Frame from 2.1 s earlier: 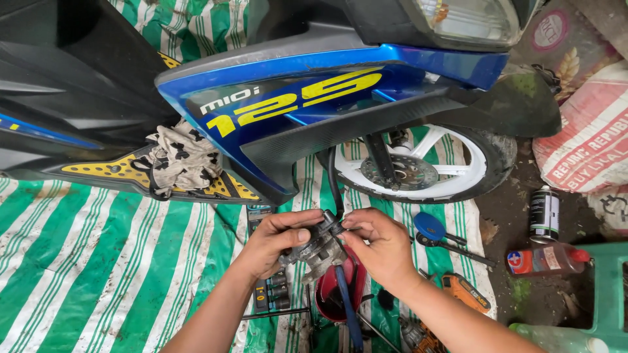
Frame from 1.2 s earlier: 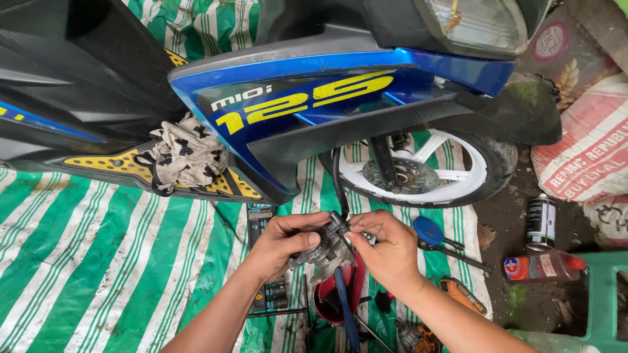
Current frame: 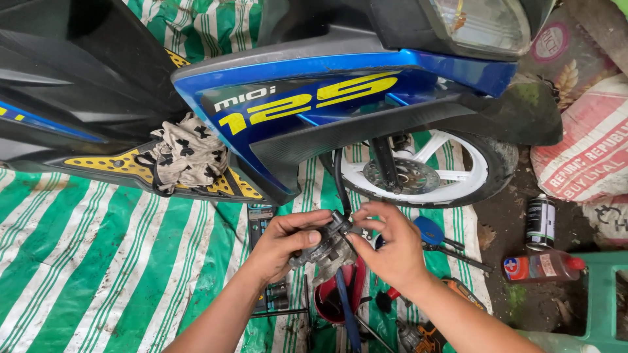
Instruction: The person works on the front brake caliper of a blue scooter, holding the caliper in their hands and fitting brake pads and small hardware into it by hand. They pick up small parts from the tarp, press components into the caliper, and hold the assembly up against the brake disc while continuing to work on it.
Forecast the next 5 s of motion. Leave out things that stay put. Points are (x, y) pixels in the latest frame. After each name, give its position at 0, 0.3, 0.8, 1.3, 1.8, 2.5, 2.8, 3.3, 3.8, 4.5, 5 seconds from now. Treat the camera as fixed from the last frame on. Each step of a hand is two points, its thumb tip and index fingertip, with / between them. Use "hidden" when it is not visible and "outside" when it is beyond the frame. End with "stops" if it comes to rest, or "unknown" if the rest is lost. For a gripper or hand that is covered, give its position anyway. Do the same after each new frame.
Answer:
grey metal brake caliper: (327, 245) (330, 245) (332, 244) (330, 246) (345, 252) (327, 247) (334, 246) (336, 247) stops
metal caliper bracket with slide pins: hidden hidden hidden (421, 289) (421, 289) (418, 292) (421, 270) (390, 276) (381, 275) (371, 274) (358, 277)
left hand: (323, 237)/(328, 211) (326, 235)/(330, 210) (323, 232)/(329, 208) (320, 236)/(329, 205) (344, 270)/(346, 229) (314, 237)/(323, 207) (324, 234)/(336, 203) (331, 241)/(339, 207) (333, 235)/(341, 204) (336, 240)/(343, 206) (338, 232)/(343, 205)
right hand: (352, 238)/(362, 208) (356, 225)/(364, 205) (352, 228)/(360, 202) (431, 217)/(423, 197) (443, 312)/(440, 295) (435, 303)/(417, 275) (431, 268)/(430, 244) (400, 266)/(399, 234) (396, 261)/(399, 232) (390, 257)/(395, 231) (376, 264)/(378, 230)

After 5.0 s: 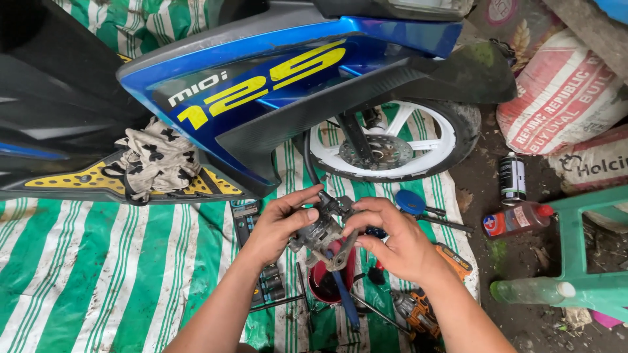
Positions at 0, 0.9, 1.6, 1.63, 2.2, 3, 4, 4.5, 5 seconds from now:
metal caliper bracket with slide pins: (341, 252) (332, 247) (334, 247) (333, 247) (338, 246) (363, 224) (330, 241) (344, 238) (352, 240)
right hand: (358, 238)/(355, 205) (350, 236)/(352, 217) (347, 241)/(351, 210) (346, 240)/(351, 210) (350, 240)/(352, 209) (370, 220)/(372, 189) (341, 236)/(346, 197) (357, 233)/(359, 190) (363, 238)/(363, 197)

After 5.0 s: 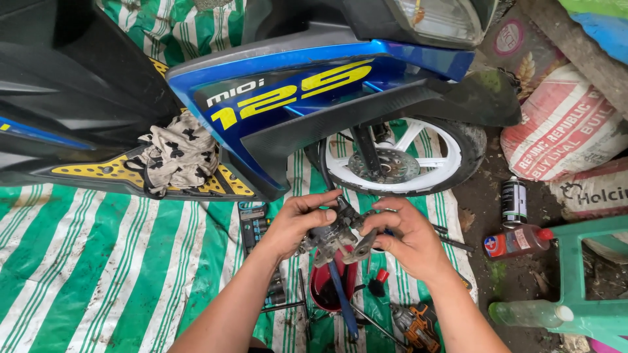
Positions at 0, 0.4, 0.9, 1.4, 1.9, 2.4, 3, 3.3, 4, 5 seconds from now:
grey metal brake caliper: (333, 232) (332, 231) (325, 238) (326, 239) (321, 228) (335, 220) (338, 225) (335, 219) stops
metal caliper bracket with slide pins: (362, 244) (385, 229) (346, 261) (352, 273) outside (503, 212) (353, 274) (367, 249) (351, 242) (350, 237)
left hand: (336, 216)/(339, 191) (334, 213)/(340, 188) (339, 220)/(350, 206) (345, 225)/(346, 219) (330, 239)/(335, 225) (346, 240)/(337, 191) (336, 204)/(340, 178) (339, 202)/(342, 178) (335, 196)/(342, 177) (336, 196)/(342, 178)
right hand: (372, 243)/(374, 205) (394, 228)/(388, 193) (359, 256)/(358, 229) (355, 276)/(358, 248) outside unknown

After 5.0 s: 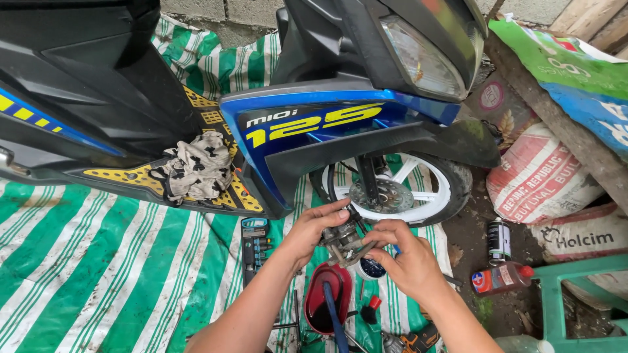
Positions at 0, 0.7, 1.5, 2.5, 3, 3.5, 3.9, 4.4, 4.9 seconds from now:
metal caliper bracket with slide pins: (357, 253) (352, 250) (360, 253) (358, 258) (358, 257) (354, 251) (353, 249) (355, 248) (375, 236)
right hand: (370, 251)/(375, 228) (367, 249)/(376, 226) (370, 254)/(381, 234) (370, 257)/(382, 234) (367, 255)/(379, 233) (365, 250)/(374, 226) (365, 247)/(375, 223) (367, 245)/(382, 226) (389, 232)/(394, 206)

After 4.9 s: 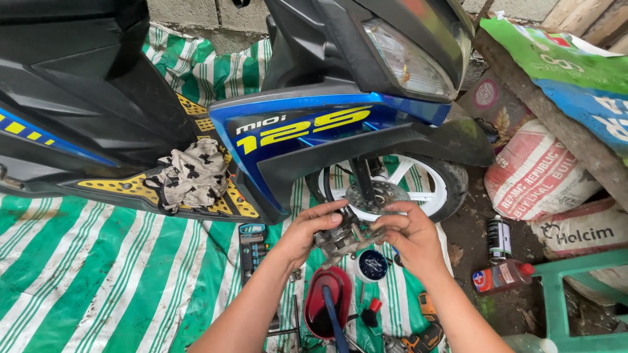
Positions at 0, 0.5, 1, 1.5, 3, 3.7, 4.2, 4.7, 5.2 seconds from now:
metal caliper bracket with slide pins: (370, 238) (380, 222) (378, 223) (377, 225) (359, 259) (353, 249) (352, 239) (370, 235) (379, 235)
left hand: (341, 217)/(343, 201) (330, 213)/(336, 198) (327, 212)/(335, 198) (327, 214)/(337, 198) (337, 210)/(345, 199) (337, 208)/(347, 197) (339, 202)/(344, 195) (335, 206)/(346, 196) (334, 207)/(345, 196)
right hand: (384, 234)/(388, 207) (390, 220)/(391, 200) (389, 221)/(390, 200) (389, 223)/(391, 201) (368, 253)/(371, 226) (367, 243)/(373, 217) (370, 230)/(377, 210) (385, 230)/(391, 208) (396, 228)/(400, 207)

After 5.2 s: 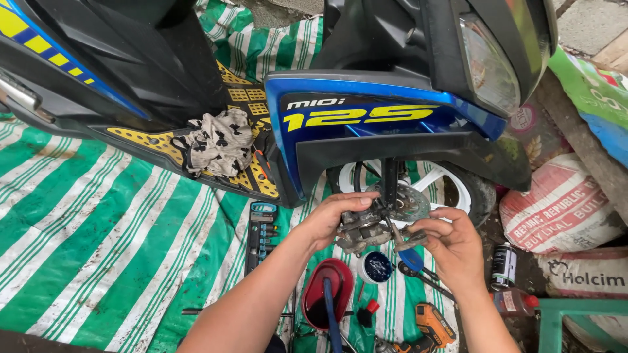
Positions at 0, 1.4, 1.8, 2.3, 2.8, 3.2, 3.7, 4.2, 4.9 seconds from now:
metal caliper bracket with slide pins: (407, 240) (384, 243) (379, 241) (380, 244) (387, 248) (387, 250) (382, 253) (377, 246) (379, 243)
right hand: (427, 236)/(433, 216) (399, 240)/(414, 222) (395, 240)/(411, 221) (394, 244)/(411, 226) (402, 250)/(419, 231) (396, 254)/(416, 234) (396, 252)/(413, 232) (392, 249)/(411, 228) (393, 244)/(411, 226)

